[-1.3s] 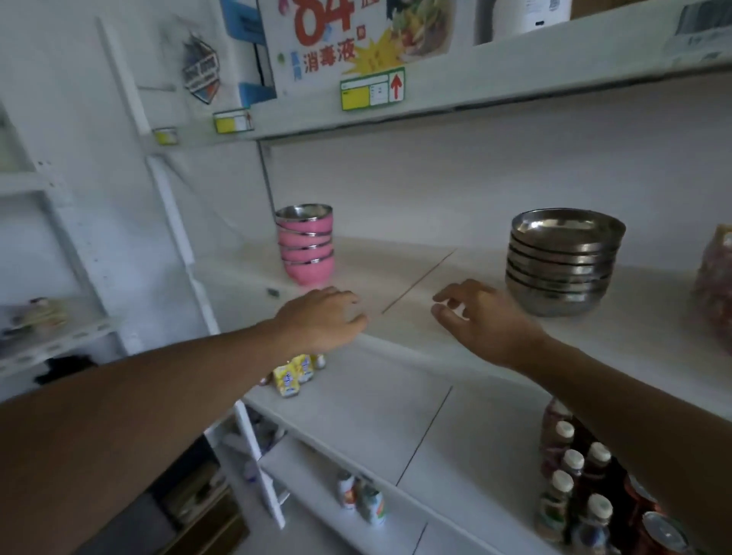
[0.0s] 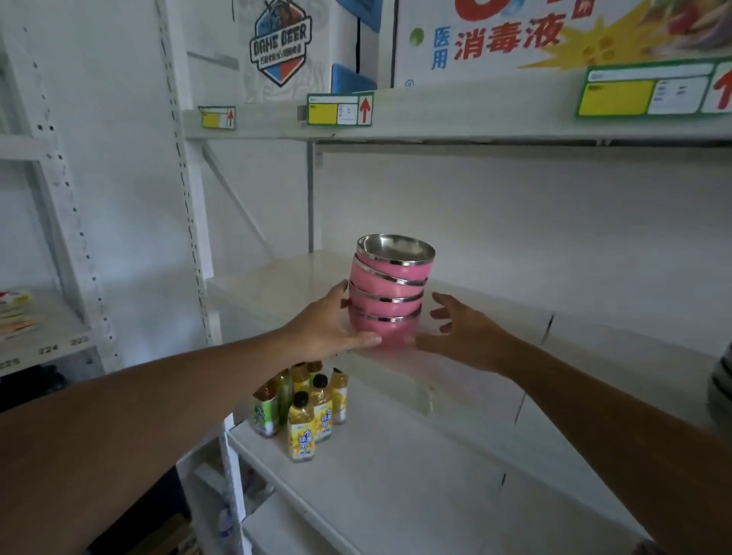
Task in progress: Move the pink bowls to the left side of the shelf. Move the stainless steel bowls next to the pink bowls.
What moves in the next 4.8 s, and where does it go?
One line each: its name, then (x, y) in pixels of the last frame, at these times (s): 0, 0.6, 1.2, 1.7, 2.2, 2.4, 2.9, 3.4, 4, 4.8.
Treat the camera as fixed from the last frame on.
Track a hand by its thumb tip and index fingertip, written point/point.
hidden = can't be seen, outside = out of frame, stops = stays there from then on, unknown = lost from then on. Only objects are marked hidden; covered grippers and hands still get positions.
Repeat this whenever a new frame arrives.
stack of pink bowls: (390, 289) (346, 255) (315, 246) (324, 245) (329, 244) (332, 235) stops
left hand: (388, 339)/(361, 283) (338, 296)/(331, 259) (307, 282)/(303, 253) (315, 275)/(316, 252) (313, 270)/(310, 257) (318, 262)/(319, 253) (309, 264)/(303, 253) (314, 276)/(308, 268) (365, 344)/(347, 316) outside
right hand: (406, 339)/(430, 293) (350, 297)/(355, 268) (316, 284)/(326, 262) (323, 281)/(338, 263) (333, 267)/(348, 267) (335, 258)/(350, 258) (350, 265)/(356, 262) (349, 278)/(358, 269) (417, 334)/(419, 316) outside

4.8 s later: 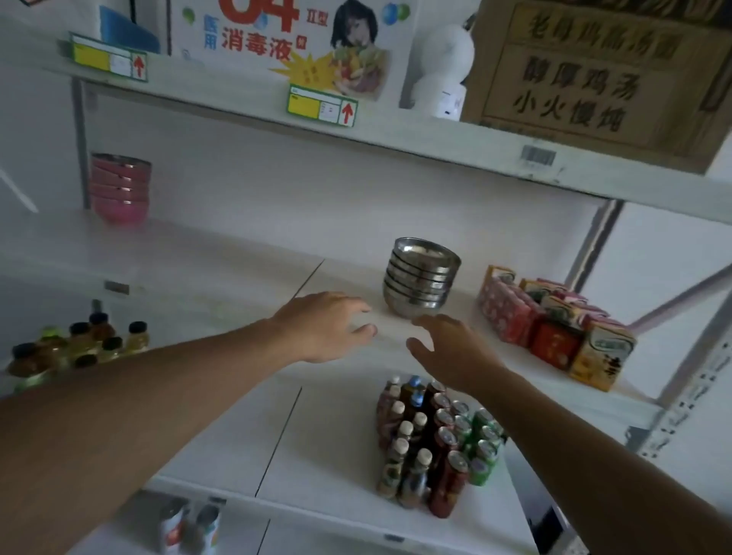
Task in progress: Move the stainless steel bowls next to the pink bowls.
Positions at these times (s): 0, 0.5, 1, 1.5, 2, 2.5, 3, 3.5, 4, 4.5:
stack of stainless steel bowls: (420, 278) (420, 278) (405, 276) (307, 253) (151, 243) (159, 215) (167, 219) (167, 215) (183, 203) (182, 203)
left hand: (376, 325)/(368, 304) (408, 323)/(387, 303) (406, 311)/(395, 291) (294, 292)/(279, 264) (124, 283)/(111, 257) (138, 249)/(142, 230) (148, 250)/(144, 233) (142, 241)/(141, 224) (165, 227)/(168, 212) (134, 228)/(125, 232)
right hand: (405, 338)/(410, 320) (465, 318)/(467, 301) (427, 312)/(431, 293) (325, 295)/(331, 266) (163, 287)/(179, 259) (174, 249)/(185, 232) (171, 252)/(193, 237) (176, 245)/(203, 237) (190, 227)/(213, 225) (190, 231)/(206, 225)

